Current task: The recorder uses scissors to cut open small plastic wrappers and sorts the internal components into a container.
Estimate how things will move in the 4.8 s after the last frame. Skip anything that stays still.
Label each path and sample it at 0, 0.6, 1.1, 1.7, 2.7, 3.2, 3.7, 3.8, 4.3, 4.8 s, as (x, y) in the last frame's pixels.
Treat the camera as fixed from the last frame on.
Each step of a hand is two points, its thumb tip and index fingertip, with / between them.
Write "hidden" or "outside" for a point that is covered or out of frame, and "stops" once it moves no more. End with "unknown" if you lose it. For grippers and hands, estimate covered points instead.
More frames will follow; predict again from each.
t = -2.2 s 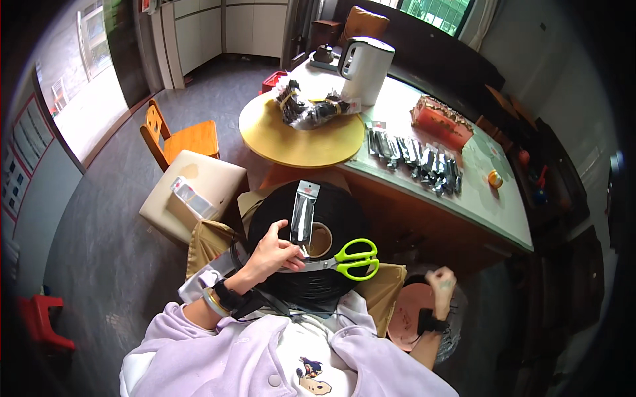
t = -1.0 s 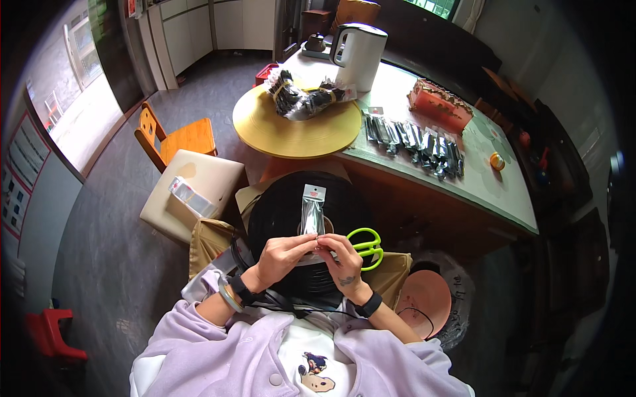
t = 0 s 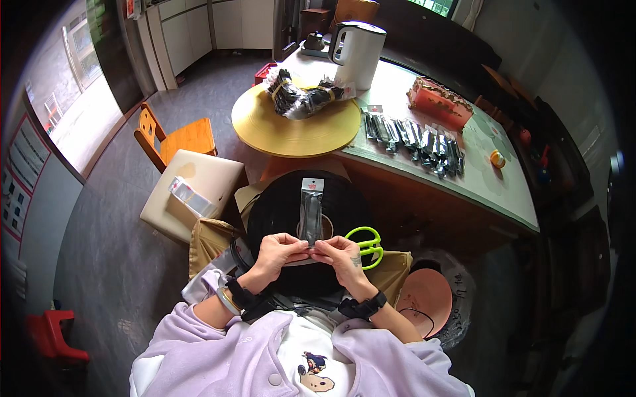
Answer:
clear packet containing black strap: (311, 211) (311, 212) (307, 206) (403, 136) hidden hidden hidden hidden hidden hidden
green-handled scissors: (360, 249) (360, 249) (360, 249) (360, 249) (416, 198) (399, 187) (407, 146) (398, 148) (360, 188) (352, 182)
length of black strap: hidden hidden hidden hidden (260, 150) (243, 177) (366, 175) (364, 178) (294, 216) (308, 220)
left hand: (303, 241)/(302, 245) (302, 241)/(301, 245) (308, 237)/(308, 243) (240, 209)/(235, 205) (242, 156)/(250, 164) (253, 184)/(241, 165) (330, 265)/(339, 257) (322, 255)/(331, 252) (293, 212)/(303, 209) (299, 221)/(306, 224)
right hand: (320, 241)/(321, 244) (322, 240)/(321, 237) (321, 233)/(319, 235) (394, 137)/(395, 143) (385, 217)/(395, 216) (384, 210)/(392, 211) (374, 175)/(387, 176) (371, 173)/(382, 175) (344, 209)/(345, 216) (317, 211)/(330, 211)

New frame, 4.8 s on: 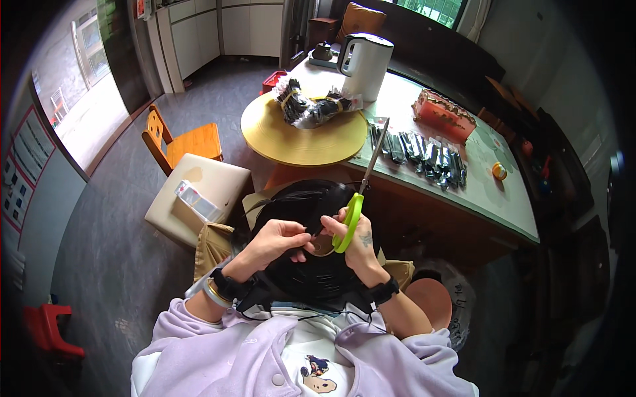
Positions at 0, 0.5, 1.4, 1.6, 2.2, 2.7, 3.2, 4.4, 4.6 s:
green-handled scissors: (360, 193) (341, 253) (324, 255) (327, 256) (359, 253) (343, 257) (355, 260) stops
length of black strap: (315, 228) (272, 220) (290, 239) (289, 242) (272, 233) (294, 220) (326, 243) (347, 247) (344, 232)
left hand: (306, 228)/(312, 231) (274, 204)/(279, 210) (297, 223)/(298, 230) (299, 227)/(300, 232) (268, 240)/(263, 240) (286, 224)/(285, 217) (320, 247)/(320, 234) (333, 242)/(329, 242) (337, 228)/(333, 232)
right hand: (325, 219)/(337, 219) (348, 270)/(349, 279) (333, 269)/(331, 283) (333, 272)/(340, 283) (369, 267)/(375, 257) (362, 263)/(362, 248) (331, 217)/(312, 220) (345, 260)/(342, 246) (346, 235)/(346, 216)

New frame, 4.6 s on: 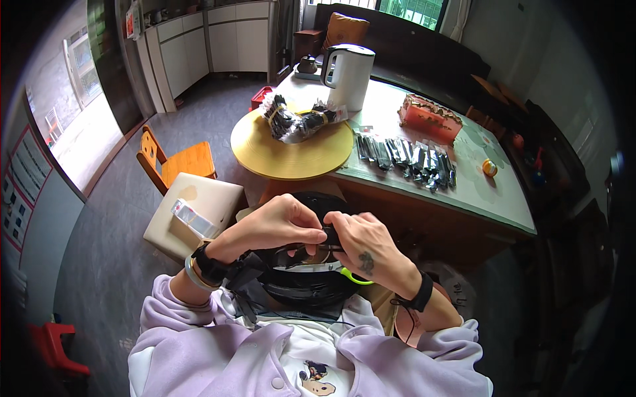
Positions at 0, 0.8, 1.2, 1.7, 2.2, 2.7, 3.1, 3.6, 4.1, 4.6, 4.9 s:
length of black strap: (331, 241) (333, 222) (399, 195) (402, 185) (374, 190) (427, 179) (400, 183) (373, 197) (420, 184) (335, 235) (332, 235)
left hand: (323, 238)/(321, 242) (334, 220)/(336, 209) (335, 255)/(336, 254) (341, 230)/(349, 228) (345, 193)/(354, 192) (332, 227)/(344, 243) (355, 228)/(362, 229) (347, 195)/(351, 191) (334, 262)/(342, 266) (332, 216)/(333, 214) (325, 211)/(324, 211)
right hand: (334, 244)/(333, 226) (305, 246)/(309, 233) (405, 168)/(396, 191) (395, 173)/(379, 184) (367, 184)/(349, 205) (428, 165)/(413, 185) (394, 172)/(378, 192) (368, 180)/(357, 202) (416, 172)/(404, 187) (357, 206)/(319, 229) (325, 233)/(311, 253)

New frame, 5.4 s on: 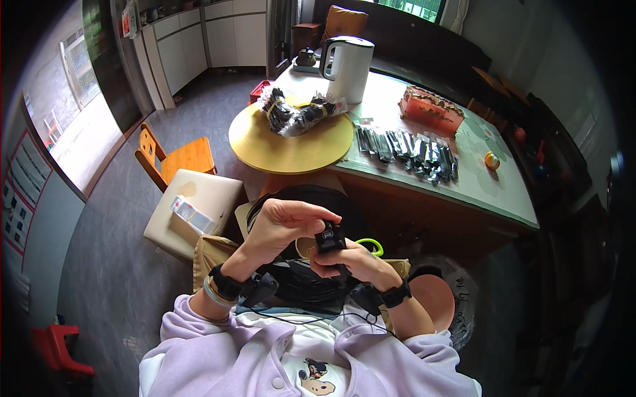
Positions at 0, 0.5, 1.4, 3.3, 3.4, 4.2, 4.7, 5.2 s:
left hand: (320, 230)/(331, 211) (326, 227)/(331, 220) (317, 231)/(320, 237) (327, 233)/(326, 229) (327, 233)/(326, 230) (323, 231)/(324, 228) (324, 231)/(325, 220) (326, 236)/(327, 230)
right hand: (318, 259)/(315, 262) (315, 261)/(309, 266) (331, 239)/(334, 237) (333, 234)/(318, 236) stops

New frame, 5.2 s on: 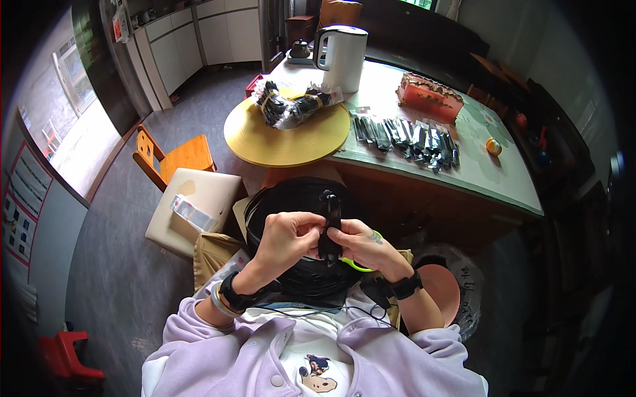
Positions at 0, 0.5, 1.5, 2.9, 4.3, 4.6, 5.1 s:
length of black strap: (331, 226) (330, 226) (325, 244) (323, 241) (357, 207) (359, 204) (356, 200)
left hand: (324, 228)/(324, 223) (325, 227)/(325, 227) (312, 219)/(320, 201) (314, 213)/(309, 203) (332, 233)/(332, 228) (333, 232)/(326, 228) (331, 239)/(329, 221)
right hand: (328, 226)/(315, 232) (327, 227)/(318, 235) (324, 247)/(310, 254) (325, 251)/(312, 255) (353, 209)/(341, 206) (356, 205)/(344, 198) (354, 201)/(339, 196)

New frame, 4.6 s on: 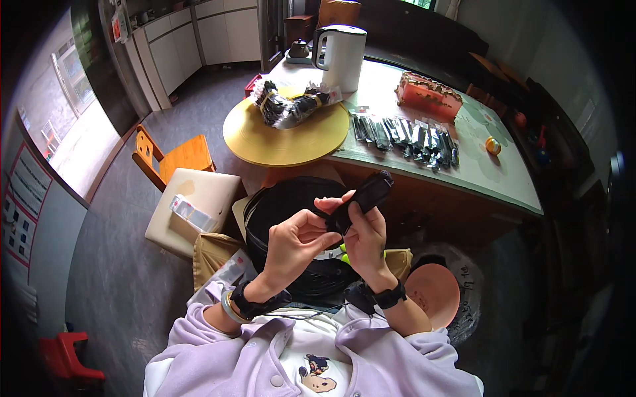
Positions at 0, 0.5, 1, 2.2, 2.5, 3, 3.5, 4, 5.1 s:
length of black strap: (358, 203) (354, 199) (311, 232) (301, 242) (310, 210) (334, 191) (312, 234) stops
empty clear wrapper with white header: hidden hidden hidden (228, 221) (297, 231) (298, 193) (282, 218) (276, 221) (274, 218)
left hand: (331, 232)/(325, 228) (330, 238)/(328, 221) (303, 229)/(307, 213) (223, 221)/(222, 221) (293, 218)/(296, 213) (301, 231)/(299, 221) (290, 218)/(289, 222) (298, 232)/(299, 222) (303, 239)/(303, 228)
right hand: (354, 205)/(342, 198) (352, 201)/(338, 196) (311, 240)/(306, 245) (300, 242)/(298, 251) (310, 216)/(304, 218) (333, 197)/(329, 204) (316, 234)/(320, 250) (321, 230)/(324, 238) (319, 233)/(326, 242)

